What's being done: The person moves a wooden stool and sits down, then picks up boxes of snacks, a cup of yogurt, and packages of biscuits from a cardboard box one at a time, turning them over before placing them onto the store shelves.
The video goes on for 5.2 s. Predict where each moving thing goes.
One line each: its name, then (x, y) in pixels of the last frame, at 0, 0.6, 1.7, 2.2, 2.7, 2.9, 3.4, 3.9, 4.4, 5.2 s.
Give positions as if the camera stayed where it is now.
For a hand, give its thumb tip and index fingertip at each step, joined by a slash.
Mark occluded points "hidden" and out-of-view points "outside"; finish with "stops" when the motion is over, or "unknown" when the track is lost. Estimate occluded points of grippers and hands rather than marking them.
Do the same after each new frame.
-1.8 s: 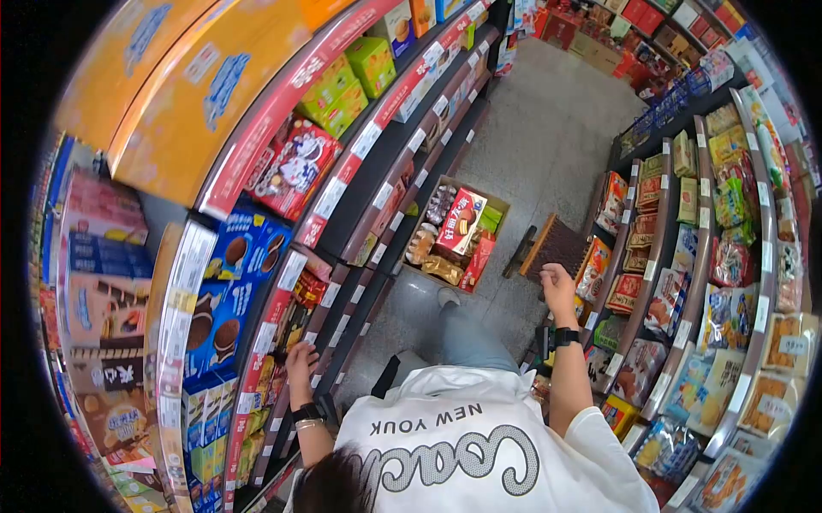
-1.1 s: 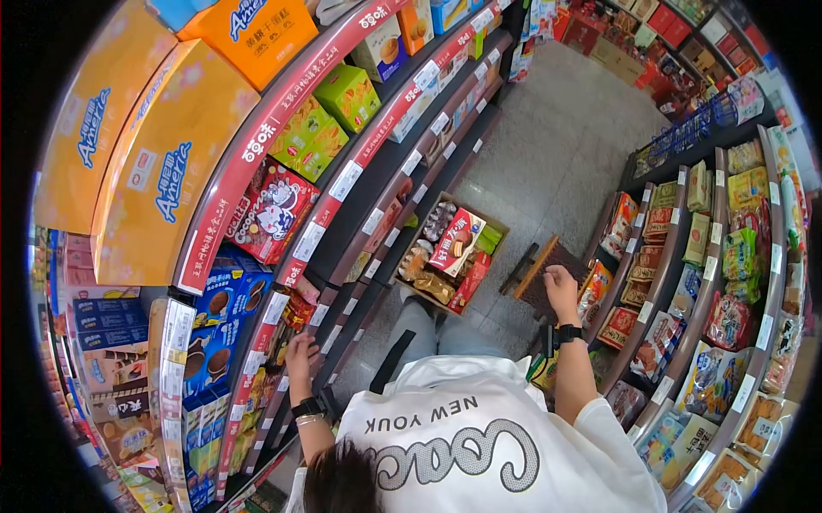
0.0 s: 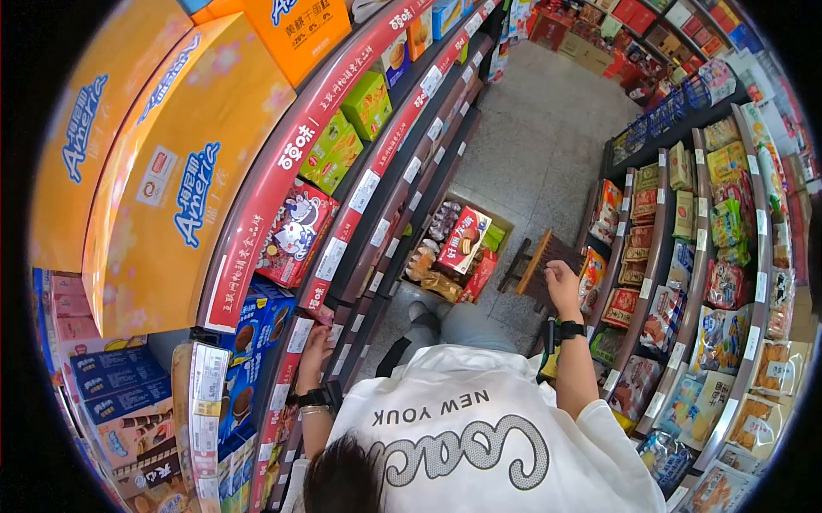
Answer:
wooden folding stool with woven seat: (547, 267) (547, 267) (547, 267) (547, 267) (554, 273) (555, 274) (569, 254) (576, 253) (476, 363) (434, 442)
left hand: (322, 330)/(326, 328) (335, 325)/(338, 322) (547, 241)/(544, 244) (539, 257)/(531, 258) (541, 269)/(529, 263) (538, 274)/(529, 269) (559, 259)/(547, 253) (574, 267)/(555, 262) (477, 404)/(469, 392) (430, 474)/(428, 475)
right hand: (550, 270)/(550, 265) (562, 277)/(562, 273) (590, 290)/(585, 296) (578, 284)/(582, 289) (572, 279)/(574, 285) (572, 275)/(571, 281) (578, 257)/(578, 259) (599, 257)/(599, 252) (501, 385)/(498, 367) (432, 454)/(419, 444)

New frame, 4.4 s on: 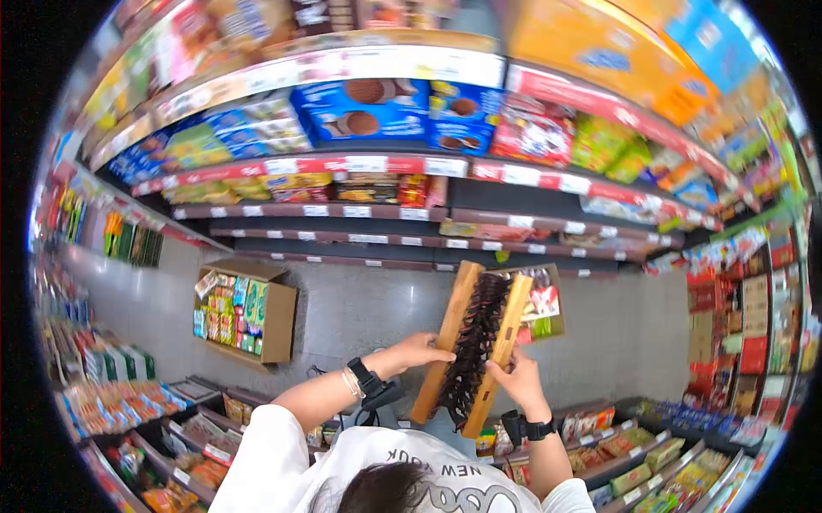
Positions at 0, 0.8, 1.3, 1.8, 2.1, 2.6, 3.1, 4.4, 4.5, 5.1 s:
wooden folding stool with woven seat: (475, 344) (327, 355) (348, 358) (351, 364) (352, 365) (343, 371) (349, 353) stops
left hand: (455, 356)/(450, 347) (294, 362)/(288, 361) (328, 370)/(326, 378) (334, 376)/(333, 381) (334, 380)/(330, 383) (314, 386)/(314, 386) (277, 381)/(276, 377) (247, 281)/(251, 278) (251, 272)/(255, 268) (277, 239)/(281, 236)
right hand: (490, 365)/(500, 355) (325, 354)/(329, 337) (335, 348)/(333, 336) (333, 354)/(331, 345) (335, 351)/(332, 343) (337, 352)/(339, 344) (327, 324)/(326, 322) (415, 252)/(413, 248) (424, 254)/(423, 251) (444, 282)/(443, 283)

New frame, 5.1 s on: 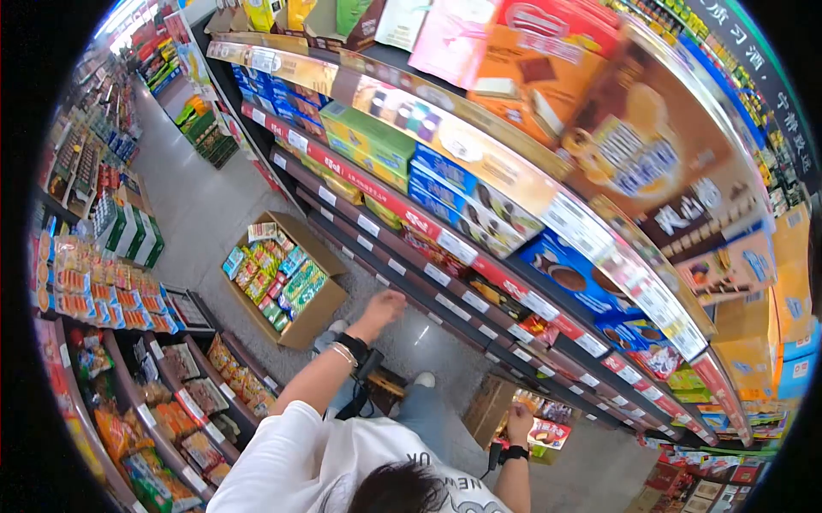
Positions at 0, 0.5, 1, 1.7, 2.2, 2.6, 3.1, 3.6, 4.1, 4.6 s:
left hand: (400, 302)/(404, 300) (349, 276)/(352, 275) (293, 276)/(295, 273) (235, 301)/(237, 296) (264, 385)/(265, 385) (236, 388)/(233, 390) (236, 370)/(238, 374) (249, 355)/(245, 351) (283, 294)/(285, 293) (289, 327)/(287, 325)
right hand: (513, 407)/(511, 406) (424, 341)/(425, 342) (405, 316)/(407, 315) (353, 345)/(355, 340) (356, 343)/(357, 339) (345, 329)/(346, 326) (321, 310)/(321, 307) (340, 310)/(340, 307) (365, 307)/(366, 304) (327, 305)/(328, 301)

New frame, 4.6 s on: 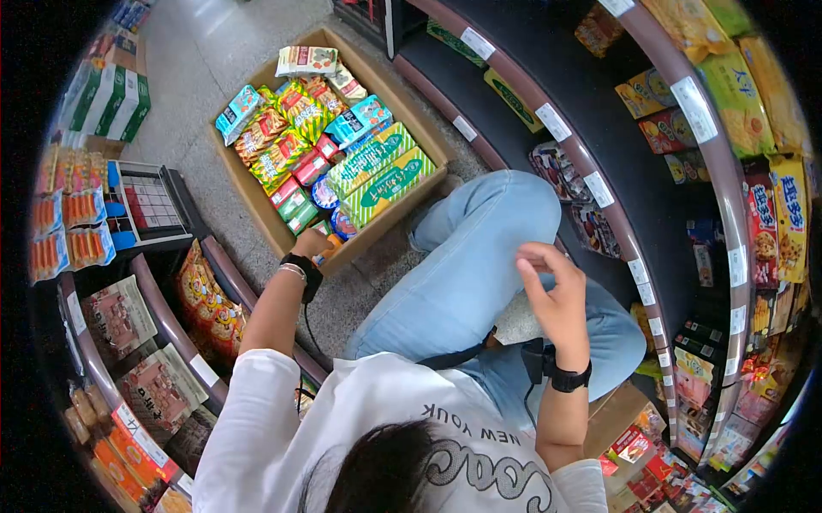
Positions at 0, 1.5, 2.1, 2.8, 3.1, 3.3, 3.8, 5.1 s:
green SpongeBob snack box: (315, 228) (312, 220) (307, 178) (430, 166) (531, 227) (569, 239) (647, 286) (684, 239)
left hand: (329, 247)/(323, 242) (311, 236)/(299, 226) (291, 167)/(286, 140) (447, 207)/(395, 130) (524, 258)/(503, 179) (526, 228)/(537, 206) (612, 287)/(613, 246) (667, 223)/(672, 203)
right hand: (525, 263)/(526, 249) (337, 211)/(339, 208) (325, 203)/(332, 180) (433, 230)/(472, 165) (519, 289)/(543, 213) (553, 306)/(583, 234) (611, 311)/(649, 273) (657, 243)/(672, 235)

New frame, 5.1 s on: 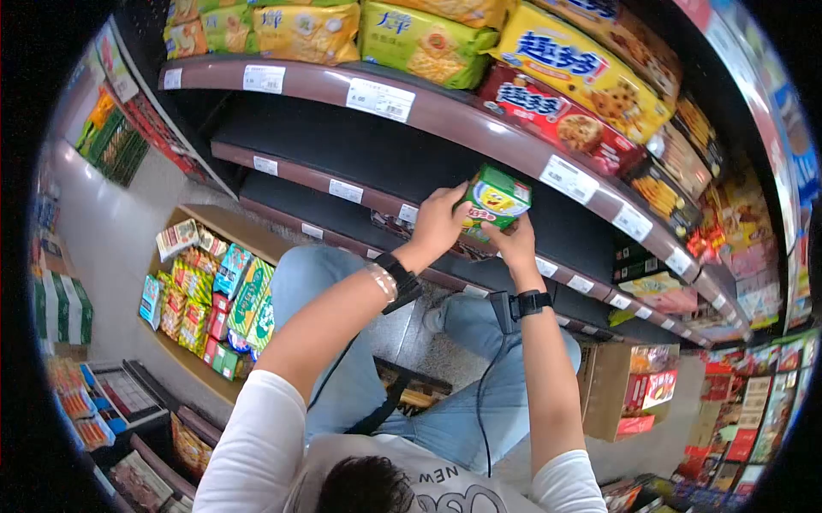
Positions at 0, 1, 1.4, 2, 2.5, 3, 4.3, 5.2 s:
green SpongeBob snack box: (492, 205) (496, 145) (497, 139) (482, 136) stops
green SpongeBob snack box: (229, 364) (229, 364) (229, 364) (229, 364) (229, 364) (229, 364) (233, 360) (192, 338)
left hand: (470, 204)/(465, 182) (469, 188)/(463, 166) (468, 192)/(467, 177) (468, 190)/(468, 178) (439, 171)/(438, 161) (223, 243)/(227, 231) (237, 362)/(227, 363) (182, 339)/(174, 324)
right hand: (485, 225)/(504, 205) (510, 165)/(511, 154) (512, 153)/(513, 145) (485, 136)/(503, 130) (466, 176)/(468, 173) (233, 273)/(236, 261) (228, 330)/(229, 326) (203, 350)/(199, 317)

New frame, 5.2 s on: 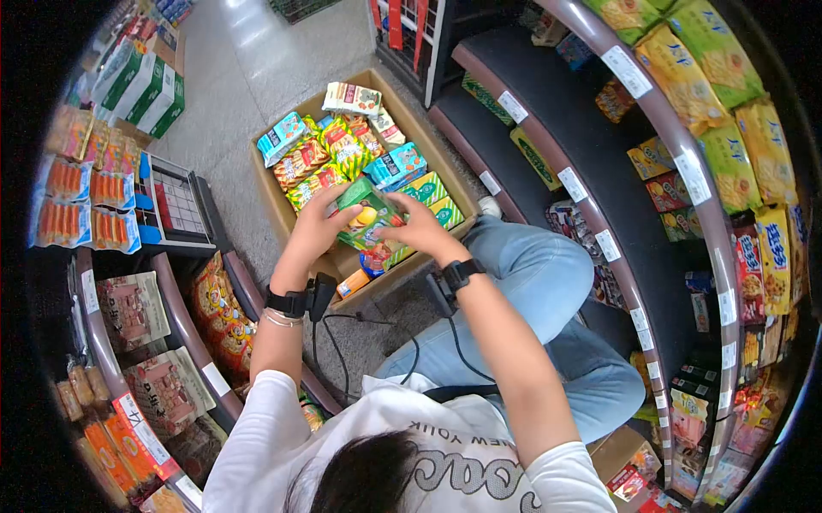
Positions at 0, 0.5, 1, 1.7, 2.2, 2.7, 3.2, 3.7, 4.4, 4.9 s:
green SpongeBob snack box: (365, 214) (489, 238) (585, 266) (640, 296) (664, 332) (679, 303) (681, 254) (668, 234) (671, 232) (683, 236)
left hand: (357, 209)/(351, 187) (464, 220)/(455, 192) (567, 286)/(548, 204) (619, 272)/(617, 253) (651, 322)/(649, 288) (664, 299)/(673, 269) (672, 260)/(677, 242) (648, 255)/(653, 234) (647, 256)/(652, 242) (663, 249)/(664, 236)
right hand: (375, 235)/(384, 197) (507, 254)/(503, 224) (568, 302)/(593, 259) (619, 334)/(641, 278) (642, 340)/(666, 313) (656, 311)/(674, 302) (665, 265)/(682, 256) (671, 248)/(685, 245) (680, 233)/(685, 233) (661, 259)/(667, 256)

